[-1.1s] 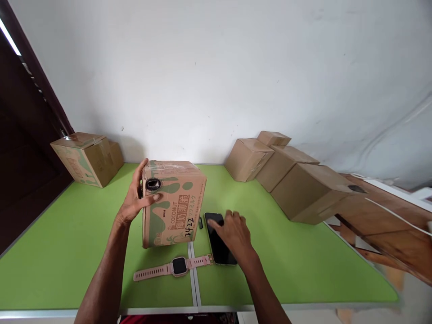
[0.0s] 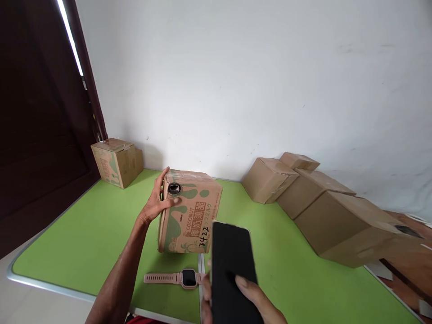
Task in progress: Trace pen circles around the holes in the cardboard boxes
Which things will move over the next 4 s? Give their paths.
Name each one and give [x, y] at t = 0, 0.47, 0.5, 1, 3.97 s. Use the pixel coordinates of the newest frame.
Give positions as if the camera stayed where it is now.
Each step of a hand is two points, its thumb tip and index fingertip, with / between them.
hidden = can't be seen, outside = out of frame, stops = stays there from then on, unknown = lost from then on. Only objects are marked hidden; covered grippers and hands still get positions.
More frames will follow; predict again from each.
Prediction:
smartphone: hidden [186, 216] [186, 215] [197, 229] [235, 247]

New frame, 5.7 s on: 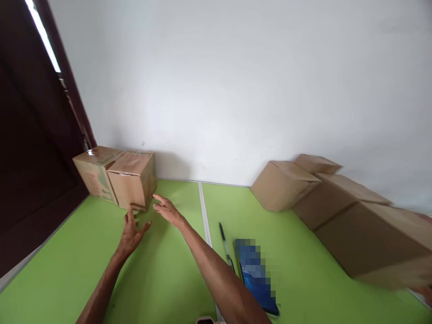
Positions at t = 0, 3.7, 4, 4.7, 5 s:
plain cardboard box with a corner hole: [378, 245] [168, 299] [171, 258] [185, 248] [233, 248]
right hand: [149, 205]/[149, 198] outside/[283, 313] outside/[267, 302] outside/[297, 286] outside/[266, 270]

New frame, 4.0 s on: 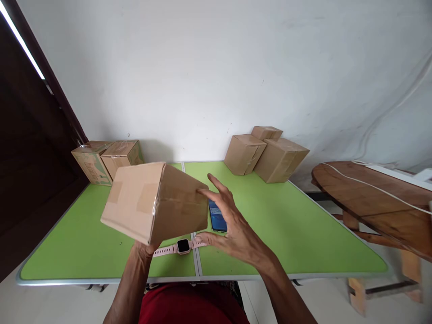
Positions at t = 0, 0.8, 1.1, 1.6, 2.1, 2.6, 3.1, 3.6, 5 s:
plain cardboard box with a corner hole: [157, 204] [168, 200] [201, 196] [224, 191] [211, 171] [184, 166] [194, 182] [191, 205] [177, 218]
right hand: [193, 235]/[195, 192] [196, 241]/[214, 186] [214, 237]/[212, 194] [242, 213]/[228, 213] [238, 189]/[214, 179] [232, 193]/[230, 158] [206, 211]/[205, 186] [210, 230]/[207, 170] [185, 199]/[187, 196]

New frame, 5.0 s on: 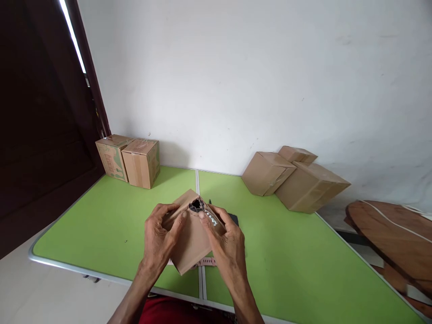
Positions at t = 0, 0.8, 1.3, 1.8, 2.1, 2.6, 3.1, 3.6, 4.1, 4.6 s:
ballpoint pen: [209, 208] [209, 208] [209, 208] [209, 208] [209, 208] [209, 208] [213, 220] [253, 183] [207, 204] [207, 205]
plain cardboard box with a corner hole: [193, 231] [184, 232] [182, 235] [193, 229] [194, 229] [186, 228] [186, 229] [188, 225] stops
left hand: [183, 213]/[182, 210] [182, 210]/[176, 212] [175, 215]/[176, 214] [188, 270]/[178, 204] [172, 267]/[177, 196] [178, 261]/[162, 196] [180, 267]/[158, 197] [179, 268]/[159, 194] [180, 265]/[162, 194] [181, 264]/[162, 193]
right hand: [203, 212]/[203, 207] [192, 217]/[196, 213] [187, 215]/[191, 218] [198, 204]/[198, 208] [191, 205]/[192, 210] [207, 189]/[202, 189] [204, 212]/[205, 208] [231, 183]/[230, 184] [186, 211]/[183, 210] [186, 208]/[184, 209]

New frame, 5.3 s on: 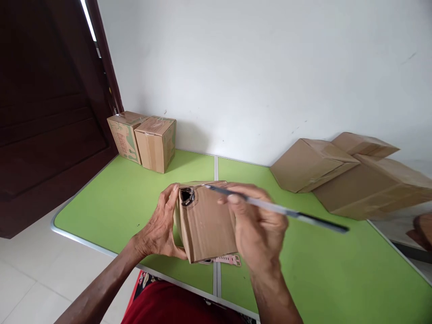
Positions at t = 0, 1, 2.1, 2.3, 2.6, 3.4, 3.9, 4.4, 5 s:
ballpoint pen: [275, 208] [235, 212] stops
smartphone: hidden [247, 230] hidden hidden [210, 235] [207, 236] [295, 241] [269, 243] [266, 246]
plain cardboard box with a corner hole: [207, 222] [202, 217] [206, 221] [203, 221] [180, 214] [196, 218] [207, 221] stops
left hand: [196, 261]/[175, 185] [191, 252]/[169, 182] [189, 255]/[172, 185] [190, 257]/[173, 187] [186, 247]/[176, 191] [190, 251]/[176, 187] [191, 260]/[175, 186] stops
right hand: [232, 193]/[231, 189] [239, 214]/[244, 206] unknown

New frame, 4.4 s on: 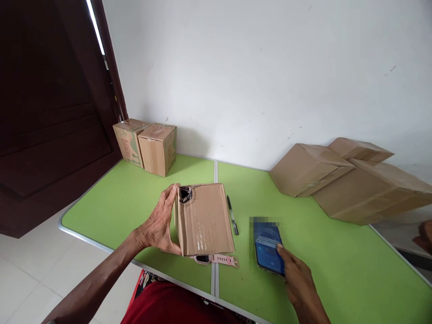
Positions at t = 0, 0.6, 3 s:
plain cardboard box with a corner hole: [204, 220] [203, 222] [130, 163]
left hand: [189, 257]/[175, 186] [188, 258]/[175, 187] [160, 168]/[142, 161]
right hand: [274, 243]/[270, 247] [272, 239]/[271, 248] [232, 224]/[225, 224]

